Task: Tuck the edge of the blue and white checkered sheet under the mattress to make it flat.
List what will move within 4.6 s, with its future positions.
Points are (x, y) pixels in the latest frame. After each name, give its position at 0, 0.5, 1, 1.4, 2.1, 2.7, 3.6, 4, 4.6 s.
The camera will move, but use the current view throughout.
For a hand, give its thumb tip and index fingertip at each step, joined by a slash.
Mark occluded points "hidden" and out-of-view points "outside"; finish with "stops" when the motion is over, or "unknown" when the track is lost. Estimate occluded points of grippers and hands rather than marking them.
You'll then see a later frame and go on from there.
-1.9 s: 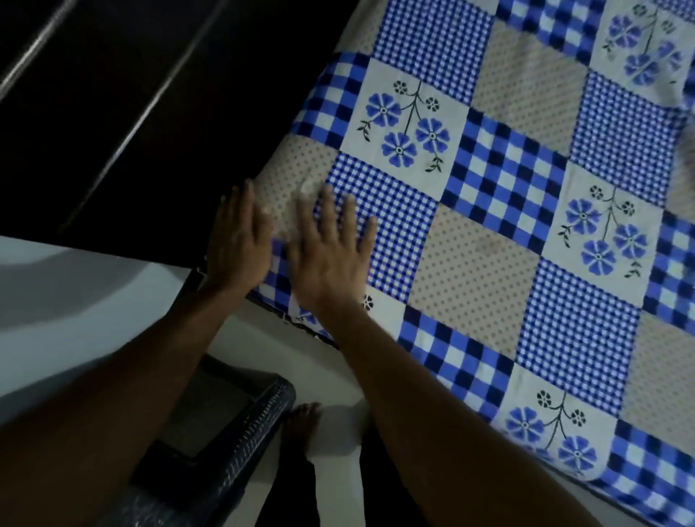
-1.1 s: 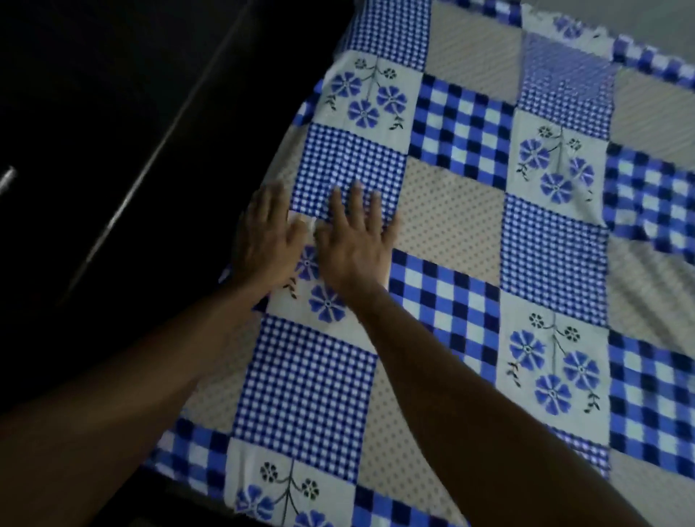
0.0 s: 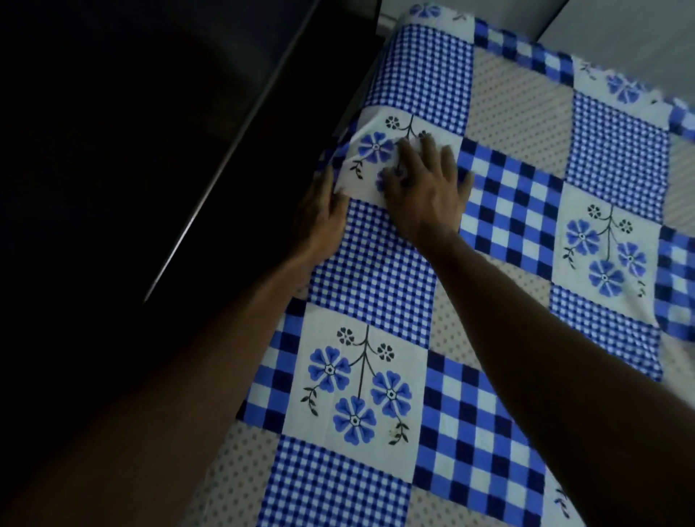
blue and white checkered sheet: (489, 315) (500, 308) (499, 270) (502, 255) (498, 250) (514, 318) (579, 455) (667, 484) outside
left hand: (339, 187)/(325, 173) (315, 171)/(306, 168) (417, 112)/(408, 72) (476, 54)/(467, 25) (447, 53)/(427, 20) (314, 247)/(302, 214) outside/(379, 471) outside (692, 471)/(667, 419)
right hand: (390, 169)/(404, 142) (406, 147)/(403, 129) (427, 125)/(443, 93) (545, 78)/(567, 62) (520, 62)/(527, 50) (467, 257)/(474, 217) (515, 439)/(530, 392) outside outside

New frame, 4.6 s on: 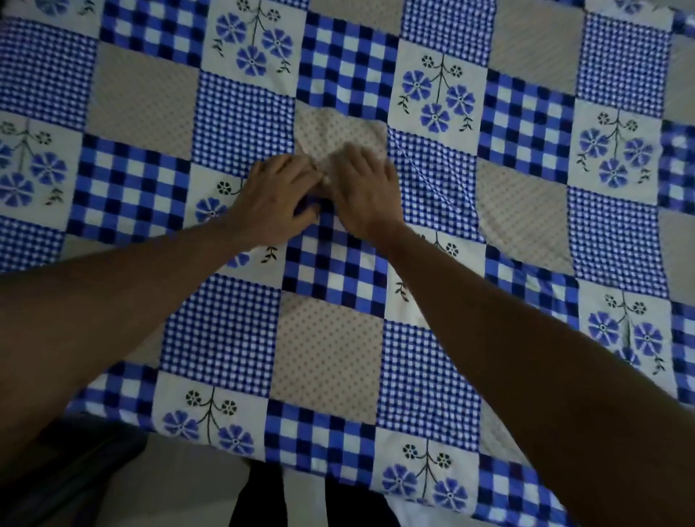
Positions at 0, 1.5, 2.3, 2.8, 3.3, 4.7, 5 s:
blue and white checkered sheet: (347, 217) (311, 231) (260, 216) (200, 214) (208, 179) (117, 140) (145, 163)
left hand: (313, 207)/(312, 179) (200, 214)/(182, 182) (162, 210)/(146, 177) outside (55, 167)/(37, 138) outside outside
right hand: (332, 179)/(343, 155) (241, 207)/(261, 170) (188, 183)/(205, 147) (35, 243)/(22, 209) (107, 159)/(115, 125) (2, 126)/(27, 99) outside

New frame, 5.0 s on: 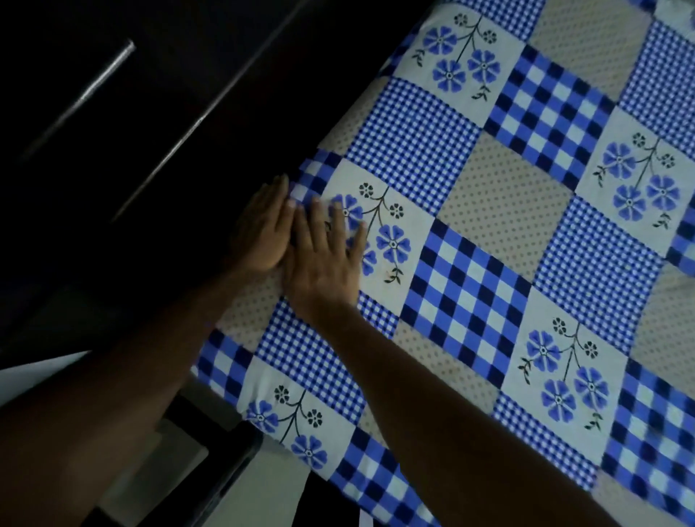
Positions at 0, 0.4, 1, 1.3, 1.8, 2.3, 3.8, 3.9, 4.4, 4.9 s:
blue and white checkered sheet: (510, 283) (497, 305) (476, 296) (458, 293) (469, 313) (555, 380) outside outside outside outside
left hand: (290, 206)/(281, 187) (218, 271)/(223, 285) (209, 281)/(207, 280) (179, 312)/(188, 318) (148, 382)/(165, 372) (386, 362)/(378, 329) outside outside outside outside
right hand: (292, 244)/(305, 204) (253, 282)/(251, 244) (224, 292)/(228, 258) (205, 282)/(208, 244) (217, 446)/(199, 419) (323, 452)/(321, 397) outside outside outside outside

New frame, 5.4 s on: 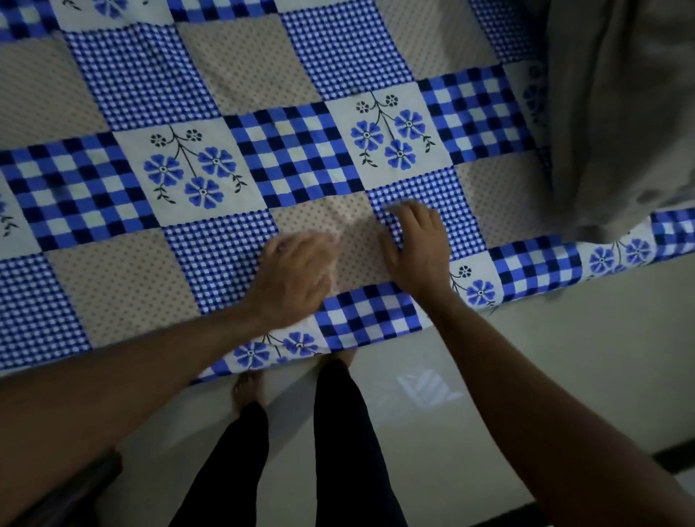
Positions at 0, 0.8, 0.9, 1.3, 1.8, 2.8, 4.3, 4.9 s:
blue and white checkered sheet: (277, 158) (270, 166) (268, 166) (235, 188) (230, 202) (158, 211) outside outside
left hand: (326, 275)/(337, 249) (328, 324)/(334, 282) (327, 352)/(335, 310) (284, 325)/(288, 290) (248, 350)/(256, 306) (127, 381)/(121, 377) outside outside
right hand: (383, 228)/(390, 212) (349, 312)/(338, 301) (345, 263)/(337, 250) (255, 290)/(243, 244) (253, 281)/(248, 261) (111, 237)/(105, 194) outside (41, 433)/outside

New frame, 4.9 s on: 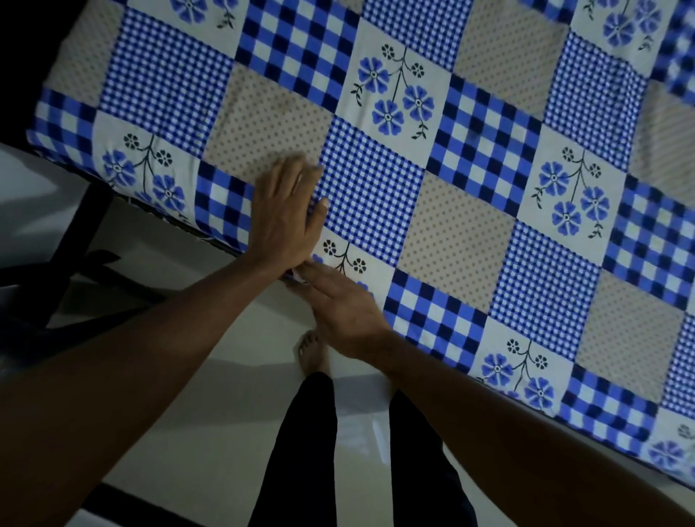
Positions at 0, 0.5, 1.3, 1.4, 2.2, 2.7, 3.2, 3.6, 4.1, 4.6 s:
blue and white checkered sheet: (424, 152) (423, 156) (394, 107) (386, 105) (350, 69) (322, 41) (297, 61) (302, 62) (311, 66) (363, 60)
left hand: (322, 198)/(313, 169) (250, 209)/(232, 178) (285, 146)/(264, 113) (232, 139)/(210, 106) (60, 92)/(61, 100) (37, 89)/(43, 106) (31, 129)/(39, 136) (31, 129)/(45, 140) (135, 74)/(127, 58) (245, 62)/(239, 21)
right hand: (319, 296)/(296, 267) (290, 295)/(264, 258) (288, 131)/(304, 89) (239, 139)/(250, 96) (209, 95)/(228, 57) (108, 112)/(112, 73) (105, 161)/(111, 119) (202, 144)/(221, 105) (160, 264)/(138, 222) (285, 41)/(304, 12)

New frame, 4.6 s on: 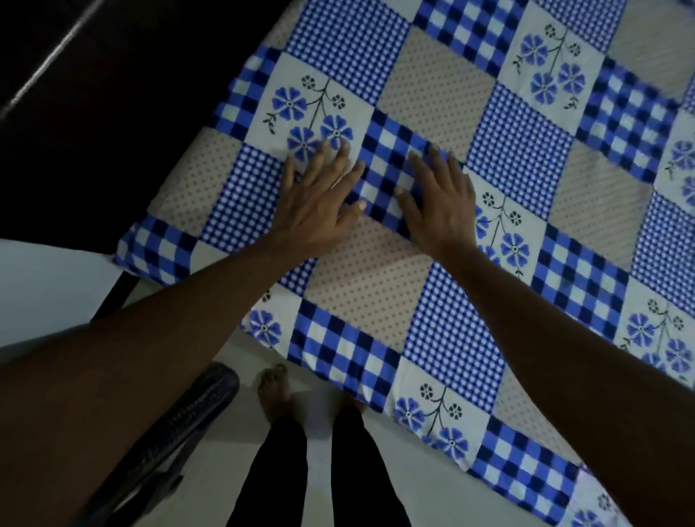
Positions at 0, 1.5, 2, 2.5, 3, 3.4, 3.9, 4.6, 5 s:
blue and white checkered sheet: (478, 217) (483, 82) (471, 83) (478, 67) (516, 125) (600, 156) (577, 166) (663, 187) (689, 232)
left hand: (359, 203)/(354, 162) outside outside outside outside (694, 45)/outside outside outside outside
right hand: (401, 188)/(416, 157) outside outside outside outside outside outside outside outside

